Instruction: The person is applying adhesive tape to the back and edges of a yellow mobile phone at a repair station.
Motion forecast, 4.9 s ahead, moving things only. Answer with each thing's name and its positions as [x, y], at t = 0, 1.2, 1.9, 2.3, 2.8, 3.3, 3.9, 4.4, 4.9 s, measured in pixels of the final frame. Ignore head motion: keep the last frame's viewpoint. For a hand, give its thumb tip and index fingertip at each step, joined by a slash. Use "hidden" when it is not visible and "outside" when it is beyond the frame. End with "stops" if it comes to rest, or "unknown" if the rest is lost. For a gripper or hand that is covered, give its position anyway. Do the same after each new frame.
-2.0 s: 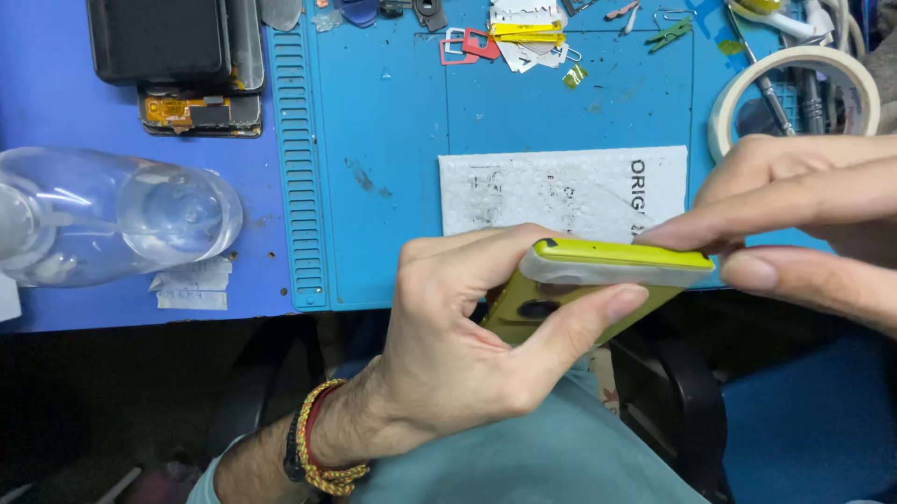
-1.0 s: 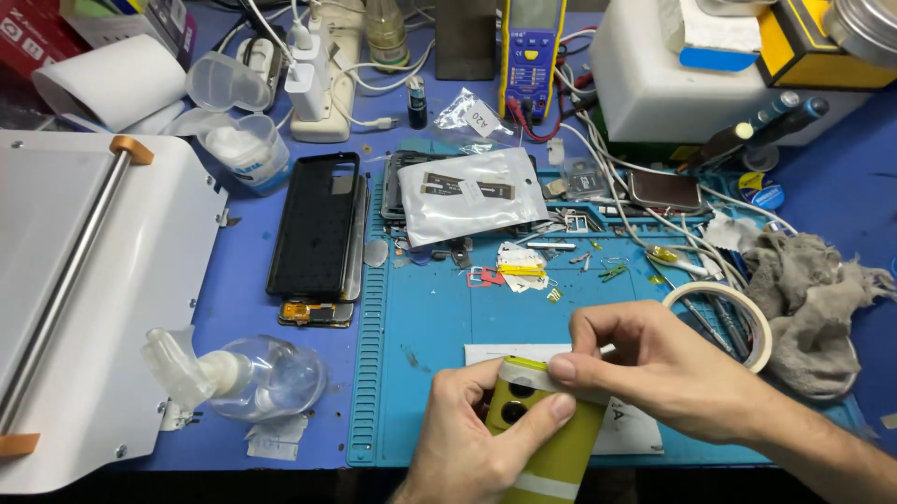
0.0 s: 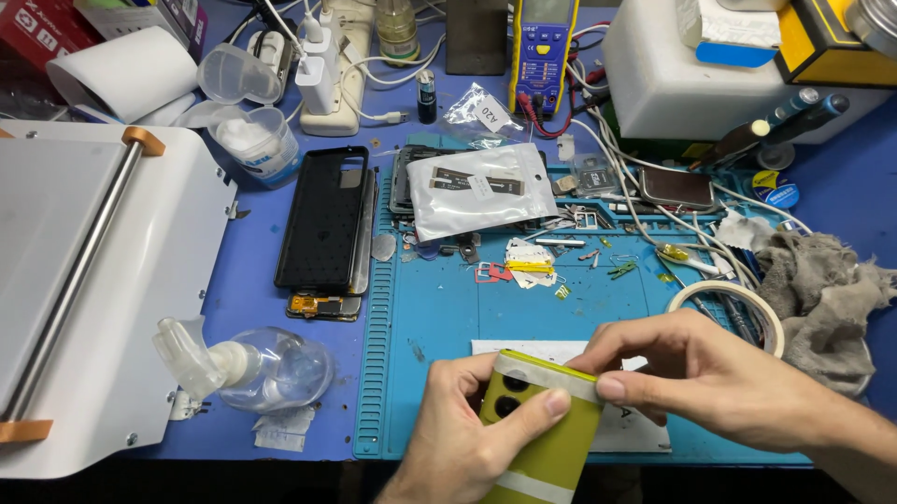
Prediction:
yellow mobile phone: [540, 434] [558, 471] [555, 458] [549, 444] [549, 443] [559, 456] [551, 448] [558, 452] [535, 445]
left hand: [556, 403]/[551, 405] [587, 438]/[581, 421] [582, 433]/[565, 431] [569, 424]/[561, 409] [569, 426]/[563, 411] [586, 437]/[576, 425] [576, 427]/[563, 416] [582, 436]/[573, 421] [559, 419]/[557, 395]
right hand: [601, 386]/[582, 399] [555, 391]/[648, 416] [559, 391]/[568, 391] [643, 401]/[602, 384] [651, 397]/[618, 396] [572, 400]/[638, 419] [600, 403]/[616, 406] [574, 404]/[633, 413] [617, 395]/[604, 392]

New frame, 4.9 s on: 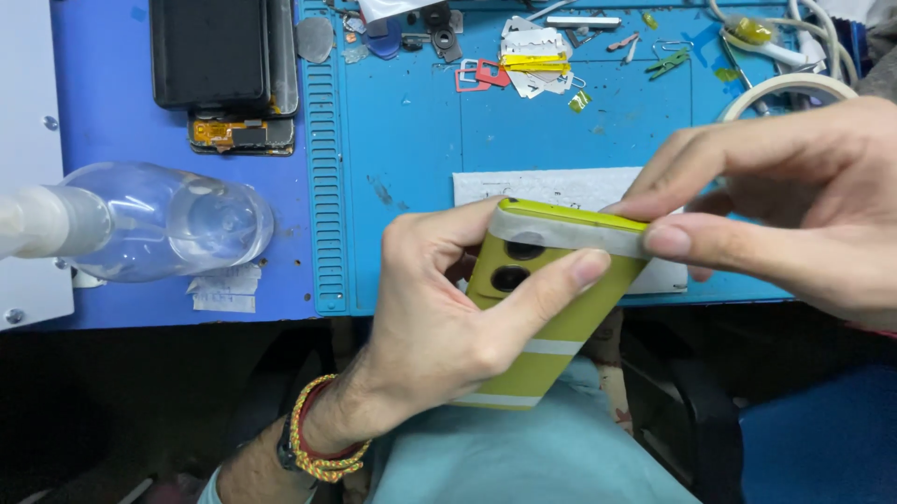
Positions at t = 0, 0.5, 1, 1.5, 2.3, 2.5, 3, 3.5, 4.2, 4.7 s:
yellow mobile phone: [544, 305] [547, 315] [578, 329] [593, 331] [642, 173] [600, 69] [482, 123] [458, 138] [450, 146] [452, 145]
left hand: [584, 277]/[583, 243] [585, 279]/[586, 250] [624, 297]/[614, 280] [636, 308]/[638, 282] [234, 126]/[544, 87] [571, 247]/[496, 56] [544, 164]/[507, 79] [540, 164]/[509, 108] [518, 154]/[503, 124] [514, 159]/[477, 124]
right hand: [660, 236]/[641, 234] [658, 243]/[635, 241] [577, 256]/[664, 272] [554, 256]/[696, 259] [876, 110]/[809, 94] [743, 206]/[781, 190] [666, 262]/[666, 233] [610, 263]/[613, 233] [592, 239]/[592, 227] [575, 206]/[606, 225]

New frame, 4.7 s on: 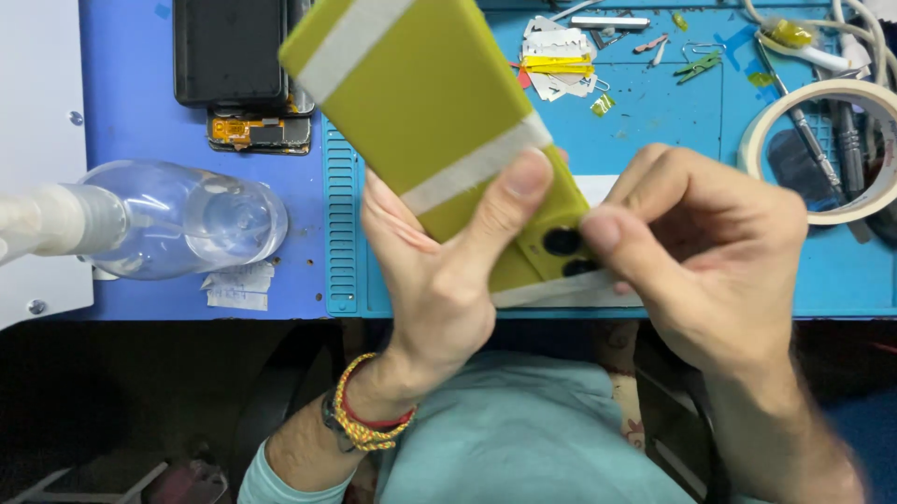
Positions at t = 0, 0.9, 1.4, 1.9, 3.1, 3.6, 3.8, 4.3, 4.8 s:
yellow mobile phone: [465, 161] [507, 192] [516, 203] [521, 208] [437, 161] [468, 170] [474, 167] [461, 168] [480, 182]
left hand: [528, 180]/[491, 142] [565, 223]/[514, 173] [586, 235]/[541, 183] [590, 237]/[559, 196] [481, 192]/[480, 142] [500, 196]/[510, 144] [501, 195]/[519, 147] [523, 199]/[509, 139] [543, 220]/[540, 167]
right hand: [590, 226]/[621, 246] [595, 162]/[584, 214] [600, 169]/[595, 223] [608, 164]/[612, 231] [585, 281]/[582, 239] [613, 344]/[623, 295] [638, 344]/[627, 288] [633, 307]/[626, 269] [612, 273]/[651, 278]

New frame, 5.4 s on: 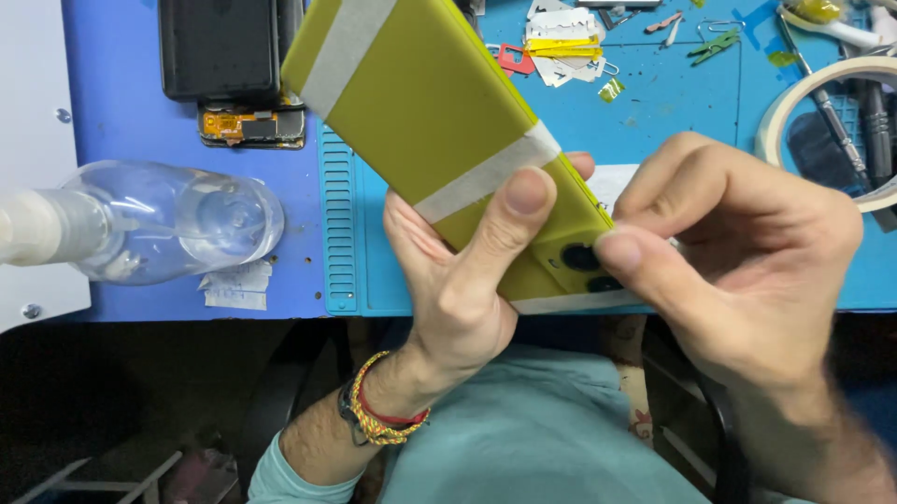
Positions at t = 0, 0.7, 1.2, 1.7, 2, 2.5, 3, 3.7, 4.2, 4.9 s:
yellow mobile phone: [479, 165] [464, 172] [447, 168] [464, 168] [519, 211] [496, 190] [500, 191] [494, 184] [494, 173] [506, 191]
left hand: [538, 197]/[537, 160] [529, 203]/[538, 171] [518, 197]/[508, 148] [527, 198]/[519, 158] [595, 246]/[588, 219] [565, 225]/[553, 198] [562, 215]/[561, 182] [545, 202]/[537, 183] [540, 194]/[541, 157] [547, 188]/[539, 117]
right hand: [607, 247]/[646, 257] [601, 241]/[645, 270] [610, 271]/[615, 240] [615, 281]/[611, 241] [623, 196]/[680, 270] [617, 242]/[649, 252] [597, 210]/[617, 234] [568, 306]/[588, 224] [578, 271]/[614, 233] [628, 303]/[639, 254]

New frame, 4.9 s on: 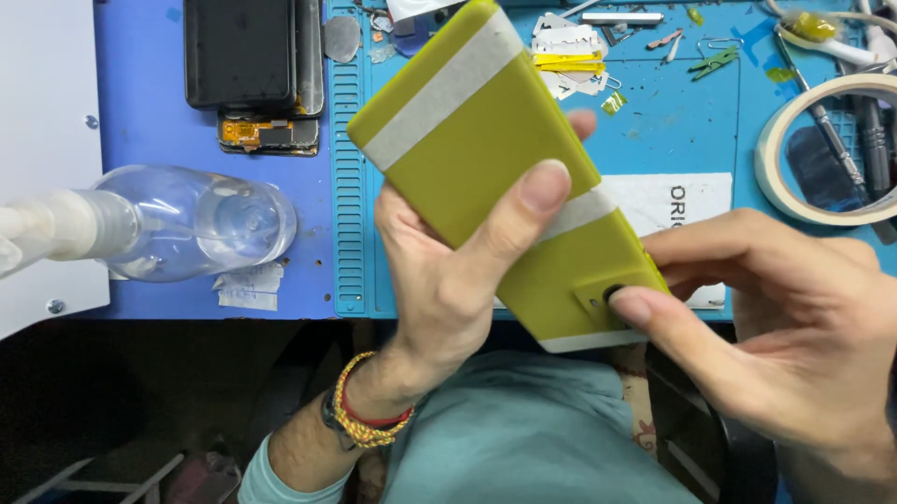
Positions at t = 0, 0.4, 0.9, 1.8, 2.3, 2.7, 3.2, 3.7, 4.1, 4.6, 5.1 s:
yellow mobile phone: [512, 196] [522, 208] [510, 222] [543, 252] [519, 248] [541, 266] [550, 270] [534, 265] [535, 265] [522, 261] [543, 276]
left hand: [551, 192]/[545, 125] [541, 189]/[537, 168] [526, 196]/[521, 205] [553, 194]/[524, 172] [502, 176]/[481, 160] [545, 202]/[526, 179] [563, 216]/[535, 197] [540, 208]/[519, 187] [536, 198]/[516, 183] [520, 194]/[504, 177] [560, 214]/[532, 194]
right hand: [629, 306]/[640, 258] [632, 272]/[627, 246] [615, 293]/[605, 248] [614, 240]/[638, 250] [597, 271]/[592, 228] [591, 224]/[628, 242] [603, 204]/[638, 238] [602, 249]/[609, 227] [598, 223]/[608, 222] [600, 250]/[593, 218] [673, 215]/[633, 234]

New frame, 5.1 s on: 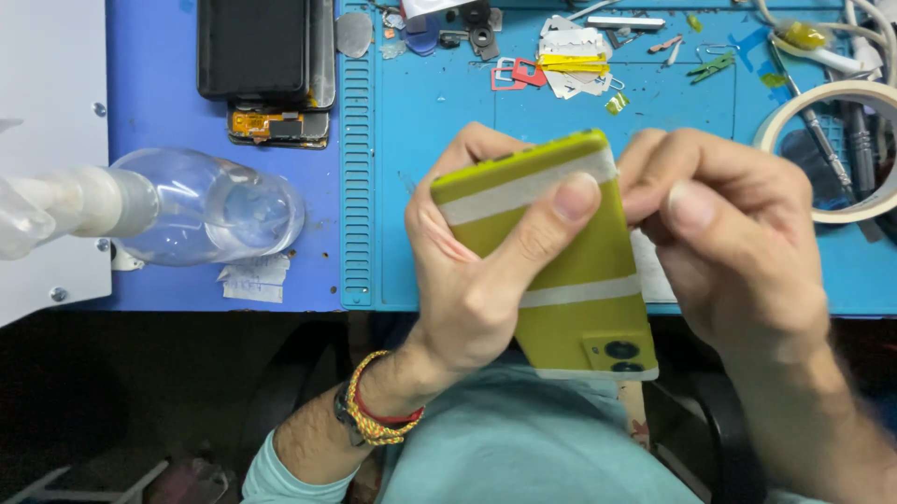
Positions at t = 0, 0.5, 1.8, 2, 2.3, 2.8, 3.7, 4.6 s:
yellow mobile phone: [558, 263] [539, 254] [538, 242] [578, 260] [542, 240] [560, 253] [565, 257] [579, 263]
left hand: [576, 202]/[546, 186] [542, 186]/[524, 171] [517, 125]/[503, 129] [584, 181]/[555, 170] [538, 149]/[524, 139] [575, 166]/[548, 160] [578, 175]/[555, 173] [563, 167]/[558, 181]
right hand: [681, 206]/[641, 226] [604, 272]/[609, 235] [606, 262]/[578, 200] [664, 146]/[627, 220] [607, 293]/[590, 214] [641, 259]/[627, 224] [592, 267]/[617, 225] [640, 235]/[638, 198]

